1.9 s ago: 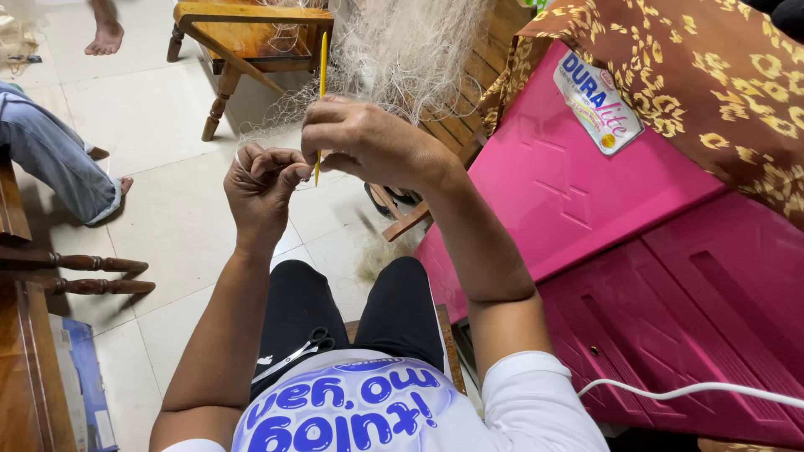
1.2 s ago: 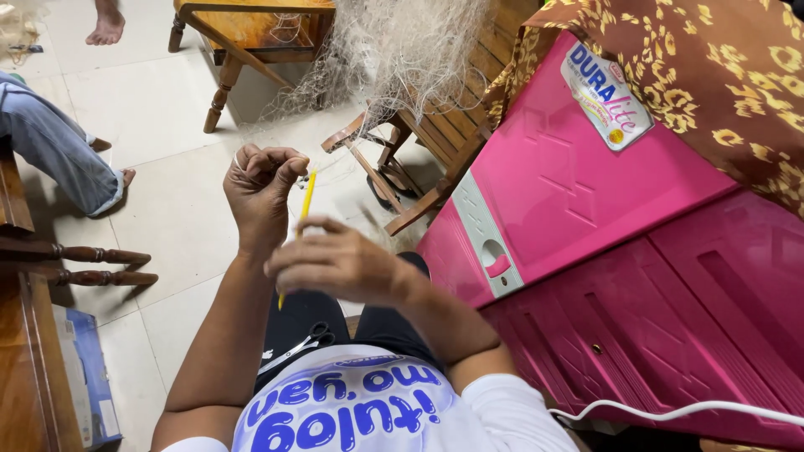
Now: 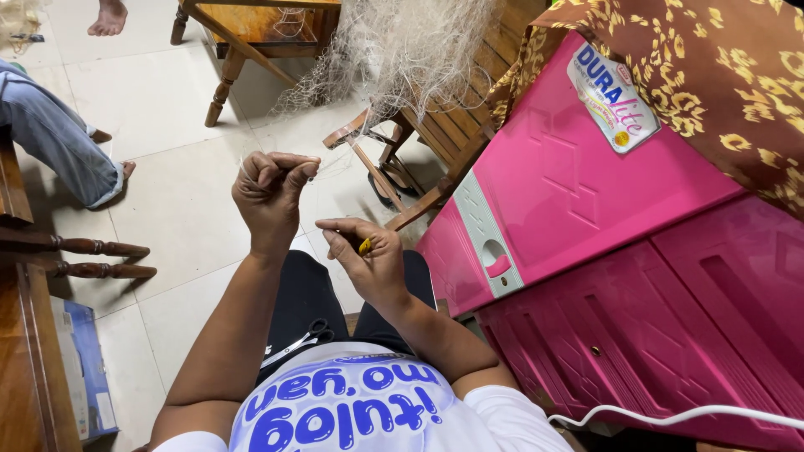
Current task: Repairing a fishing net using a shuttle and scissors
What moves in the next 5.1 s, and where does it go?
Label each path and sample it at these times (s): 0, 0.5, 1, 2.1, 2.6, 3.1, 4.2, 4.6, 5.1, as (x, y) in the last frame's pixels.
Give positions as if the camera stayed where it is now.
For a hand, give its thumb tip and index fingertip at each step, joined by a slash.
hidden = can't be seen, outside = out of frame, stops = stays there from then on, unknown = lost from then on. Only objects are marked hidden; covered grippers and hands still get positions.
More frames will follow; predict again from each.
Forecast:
yellow netting shuttle: (367, 246) (365, 241) (394, 174) (330, 246) (373, 252) (364, 282) (374, 202) (355, 242) (342, 249)
white nylon fishing net: (397, 53) (414, 50) (417, 55) (412, 56) (409, 56) (413, 60) stops
left hand: (313, 161)/(273, 188) (339, 172)/(291, 199) (333, 175)/(295, 188) (339, 177)/(300, 190) (323, 167)/(285, 185) (338, 183)/(294, 200) (322, 181)/(299, 201) (326, 180)/(293, 201) (351, 197)/(296, 199)
right hand: (322, 234)/(318, 223) (316, 219)/(311, 214) (364, 163)/(362, 145) (324, 280)/(324, 284) (340, 237)/(343, 214) (327, 248)/(315, 238) (364, 183)/(368, 177) (331, 239)/(328, 224) (348, 249)/(324, 221)

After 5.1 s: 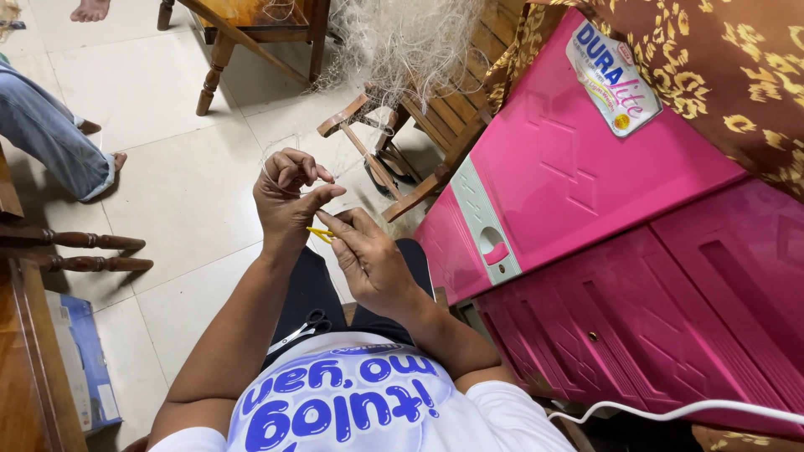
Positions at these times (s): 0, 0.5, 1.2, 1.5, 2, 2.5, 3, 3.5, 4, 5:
yellow netting shuttle: (337, 240) (355, 192) (360, 187) (353, 186) (337, 182) (469, 218) (420, 195) (406, 143) (404, 108) (223, 346)
left hand: (345, 185)/(289, 189) (312, 164)/(281, 188) (315, 167)/(292, 190) (315, 165)/(309, 185) (328, 167)/(310, 191) (310, 164)/(286, 194) (324, 170)/(280, 191) (311, 161)/(281, 176) (317, 168)/(298, 177) (321, 174)/(309, 179)
right hand: (342, 239)/(317, 211) (356, 199)/(353, 180) (351, 184)/(346, 176) (348, 182)/(346, 174) (340, 178)/(341, 172) (458, 230)/(463, 216) (406, 184)/(400, 176) (407, 148)/(387, 110) (384, 106)/(371, 115) (213, 354)/(192, 371)

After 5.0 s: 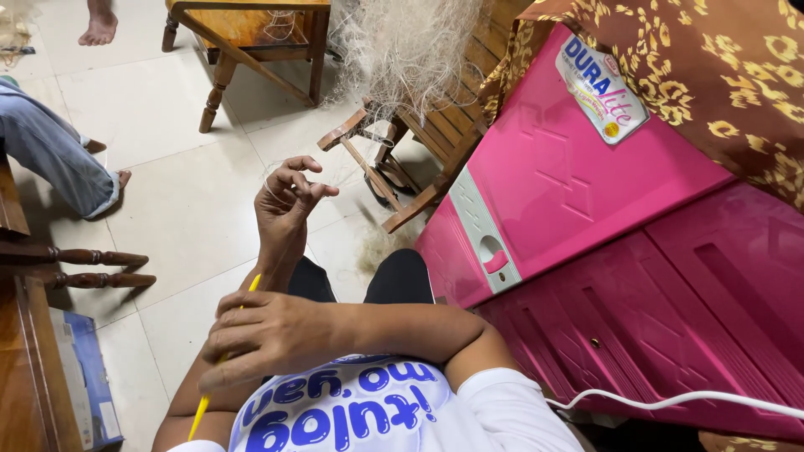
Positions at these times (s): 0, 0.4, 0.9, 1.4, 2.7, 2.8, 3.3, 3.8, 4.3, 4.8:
yellow netting shuttle: (225, 358) (224, 369) (274, 353) (362, 175) (402, 203) (370, 232) (345, 276) (372, 297) (444, 236) (349, 234)
left hand: (320, 188)/(309, 193) (310, 187)/(328, 190) (314, 176)/(309, 181) (301, 172)/(299, 176) (316, 174)/(310, 178) (314, 175)/(312, 173) (276, 179)/(287, 183) (271, 177)/(283, 184) (268, 180)/(278, 185) (270, 167)/(279, 169)
right hand: (216, 366)/(195, 383) (223, 370)/(200, 396) (286, 367)/(251, 363) (357, 177)/(352, 166) (380, 212)/(402, 167) (356, 243)/(352, 212) (314, 274)/(301, 230) (336, 279)/(330, 236) (404, 215)/(396, 179) (339, 223)/(325, 229)

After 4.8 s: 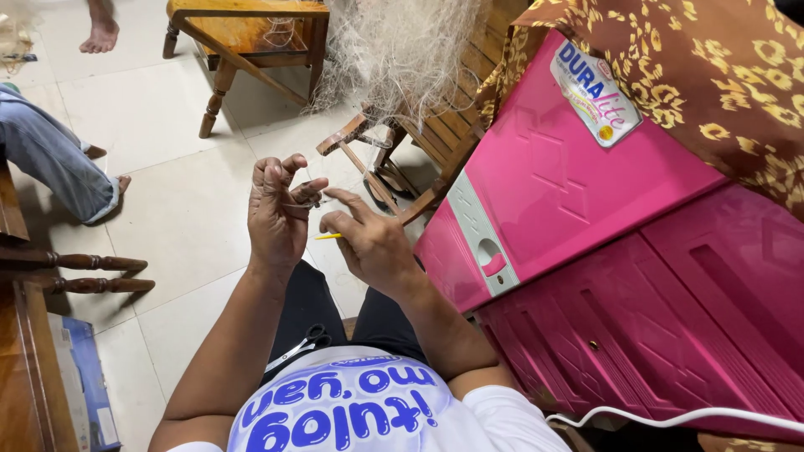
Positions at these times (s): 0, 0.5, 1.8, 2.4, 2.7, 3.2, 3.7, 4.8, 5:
yellow netting shuttle: (347, 235) (341, 243) (351, 263) (345, 264) (342, 270) (347, 271) (344, 267) (340, 295) (347, 284)
left hand: (269, 170)/(278, 172) (288, 165)/(292, 169) (276, 192)/(360, 175) (267, 196)/(356, 169) (254, 207)/(389, 208) (310, 164)/(317, 158) (254, 172)/(268, 191) (339, 174)/(293, 179) (345, 175)/(299, 180)
right hand: (337, 224)/(324, 229) (327, 230)/(316, 236) (338, 252)/(326, 256) (325, 258)/(304, 255) (330, 260)/(311, 261) (343, 263)/(325, 262) (335, 262)/(319, 264) (326, 278)/(300, 276) (322, 272)/(302, 270)

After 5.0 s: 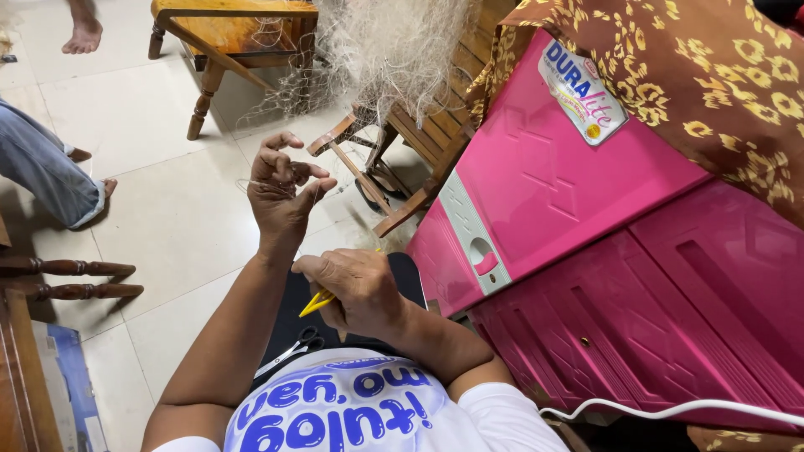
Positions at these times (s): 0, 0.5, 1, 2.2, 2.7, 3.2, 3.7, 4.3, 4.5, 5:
yellow netting shuttle: (337, 288) (376, 204) (387, 173) (427, 179) (447, 160) (378, 258) (371, 250) (384, 241) (386, 240) (380, 201)
white nylon fishing net: (384, 56) (386, 57) (387, 58) (381, 57) (381, 58) (374, 57) (367, 54) (366, 62) (359, 62) (355, 61)
left hand: (334, 177)/(287, 182) (315, 163)/(312, 159) (301, 155)/(306, 154) (314, 156)/(314, 149) (291, 151)/(301, 146) (252, 160)/(275, 140) (230, 170)/(260, 167) (219, 176)/(242, 187) (211, 179)/(235, 187) (222, 189)/(240, 194)
right hand: (311, 276)/(291, 273) (358, 213)/(363, 172) (359, 157)/(359, 140) (434, 187)/(425, 172) (406, 163)/(404, 163) (335, 268)/(336, 274) (333, 259)/(346, 266) (344, 254)/(353, 259) (346, 250)/(355, 254) (361, 214)/(334, 175)

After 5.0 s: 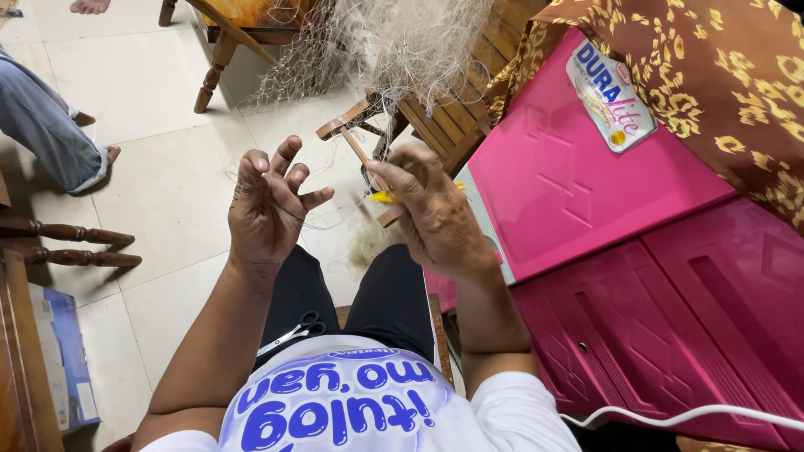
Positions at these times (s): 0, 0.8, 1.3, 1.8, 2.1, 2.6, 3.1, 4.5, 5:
yellow netting shuttle: (412, 192) (359, 113) (343, 152) (305, 218) (365, 102) (414, 39) (428, 25) (377, 151) (375, 148)
white nylon fishing net: (394, 45) (392, 46) (399, 47) (408, 33) (407, 30) (370, 32) (370, 37) (409, 35) (405, 36)
left hand: (248, 166)/(265, 173) (265, 169)/(275, 158) (311, 177)/(319, 174) (264, 163)/(280, 176) (278, 159)/(283, 161) (298, 157)/(281, 160) (324, 157)/(299, 161) stops
right hand: (392, 203)/(368, 161) (345, 137)/(336, 149) (326, 170)/(304, 184) (298, 235)/(281, 242) (373, 106)/(354, 102) (427, 41)/(425, 25) (446, 23)/(444, 11) (354, 148)/(346, 142) (353, 147)/(346, 141)

